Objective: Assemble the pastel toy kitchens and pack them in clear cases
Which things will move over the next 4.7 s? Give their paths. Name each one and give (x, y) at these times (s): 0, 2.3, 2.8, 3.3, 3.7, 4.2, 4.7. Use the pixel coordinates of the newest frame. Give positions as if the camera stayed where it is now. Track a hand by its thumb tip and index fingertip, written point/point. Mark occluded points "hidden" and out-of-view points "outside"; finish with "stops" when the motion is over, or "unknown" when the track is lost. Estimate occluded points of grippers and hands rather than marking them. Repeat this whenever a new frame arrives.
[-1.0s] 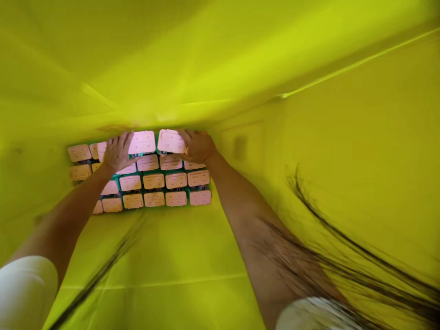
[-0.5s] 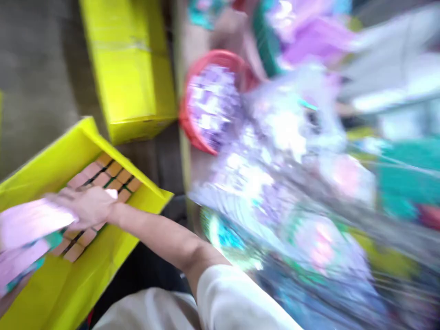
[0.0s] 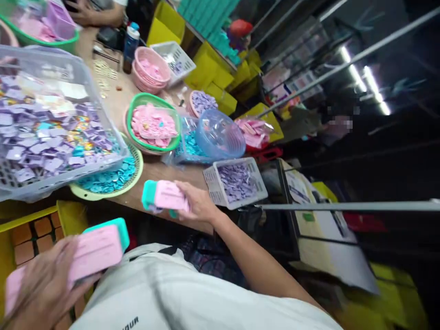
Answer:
pink and teal toy kitchen: (164, 196) (202, 183) (211, 185) (227, 182) (214, 188) stops
pink and teal toy kitchen: (98, 249) (184, 177) stops
pink and teal toy kitchen: (24, 284) (160, 172) stops
right hand: (176, 210)/(173, 182) (208, 196)/(215, 188) (215, 197)/(220, 188) (211, 197)/(211, 190) (214, 205)/(208, 204) (240, 183)/(243, 180) (243, 182)/(243, 181)

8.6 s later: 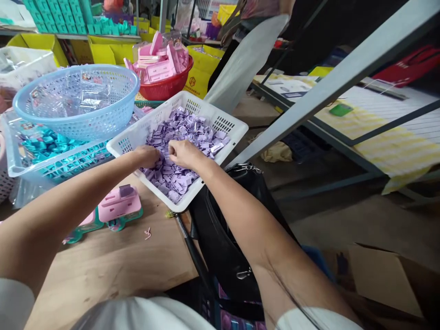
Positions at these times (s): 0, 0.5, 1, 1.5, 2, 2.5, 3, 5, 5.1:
small purple plastic piece: hidden hidden (123, 142) (73, 202) (84, 205) hidden hidden hidden hidden
small purple plastic piece: hidden hidden hidden hidden hidden (6, 236) (28, 232) hidden hidden
left hand: (151, 166)/(153, 167) (161, 168)/(157, 168) (121, 161)/(121, 153) (63, 193)/(60, 199) (85, 212)/(80, 208) (3, 241)/(31, 221) (24, 239)/(36, 230) (151, 152)/(147, 149) (145, 149)/(142, 148)
right hand: (175, 153)/(169, 151) (172, 170)/(170, 171) (126, 156)/(126, 157) (67, 208)/(77, 207) (80, 210)/(84, 213) (9, 237)/(11, 229) (34, 228)/(31, 233) (135, 149)/(139, 144) (136, 147)/(140, 144)

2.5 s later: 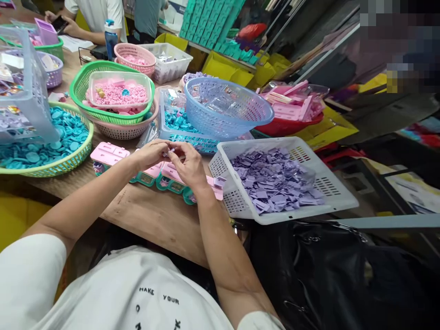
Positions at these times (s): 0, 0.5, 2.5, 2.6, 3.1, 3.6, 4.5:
small purple plastic piece: (169, 151) (157, 157) hidden hidden (160, 165) stops
small purple plastic piece: hidden hidden hidden hidden (207, 119) (118, 150) (121, 151)
left hand: (168, 153)/(181, 152) (157, 159)/(158, 159) (254, 159)/(252, 155) (250, 154)/(247, 152) (197, 126)/(202, 129) (116, 148)/(122, 147) (121, 150)/(121, 150)
right hand: (171, 153)/(169, 149) (161, 157)/(156, 159) (237, 149)/(240, 148) (241, 149)/(243, 148) (204, 132)/(202, 128) (122, 155)/(121, 152) (123, 153)/(123, 155)

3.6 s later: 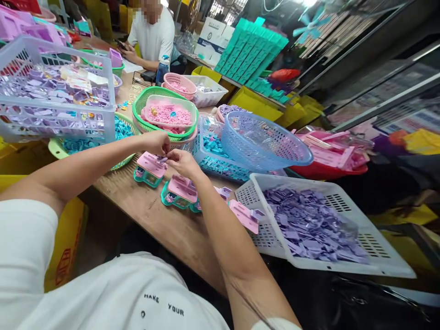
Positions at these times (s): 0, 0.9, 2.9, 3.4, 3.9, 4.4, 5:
round blue perforated basket: (267, 142) (267, 142) (376, 196) (343, 174) stops
bunch of teal plastic pieces: hidden hidden hidden hidden (233, 123) (233, 132) (229, 133)
left hand: (162, 155)/(165, 156) (169, 159)/(165, 158) (228, 145)/(227, 144) (241, 107)/(238, 121) (237, 127)/(238, 124) (234, 136)/(234, 137) (235, 138)/(231, 136)
right hand: (166, 163)/(165, 160) (166, 161)/(165, 162) (285, 147)/(278, 145) (237, 147)/(236, 145) (220, 152)/(221, 151) (223, 146)/(227, 146) (228, 150)/(233, 149)

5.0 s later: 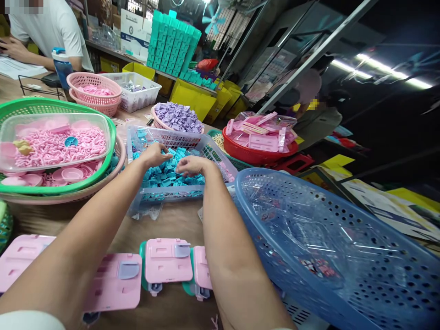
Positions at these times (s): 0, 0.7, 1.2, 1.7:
bunch of teal plastic pieces: (165, 153) (171, 141) (156, 122) (157, 125)
left hand: (173, 158)/(169, 157) (181, 147)/(177, 137) (163, 120)/(156, 126) (163, 125)/(156, 132)
right hand: (172, 173)/(178, 170) (177, 130)/(172, 142) (164, 179)/(161, 173) (156, 189)/(152, 178)

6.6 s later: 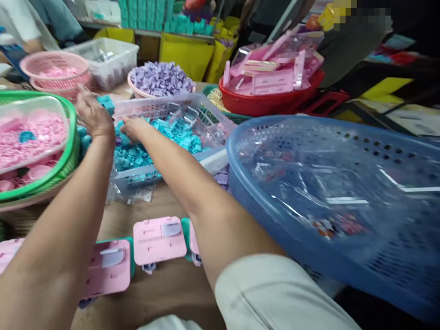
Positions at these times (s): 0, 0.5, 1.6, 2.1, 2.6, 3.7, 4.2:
pink and teal toy kitchen: (193, 241) (193, 241) (224, 287) (220, 306) (217, 321) outside outside
bunch of teal plastic pieces: (121, 129) (203, 228) outside (226, 270) (225, 281) (242, 323) (202, 320)
right hand: (130, 139)/(124, 134) (167, 256)/(177, 213) outside/(258, 311) (219, 274)/(210, 254) (223, 284)/(212, 255) (239, 322)/(225, 269) outside/(184, 257)

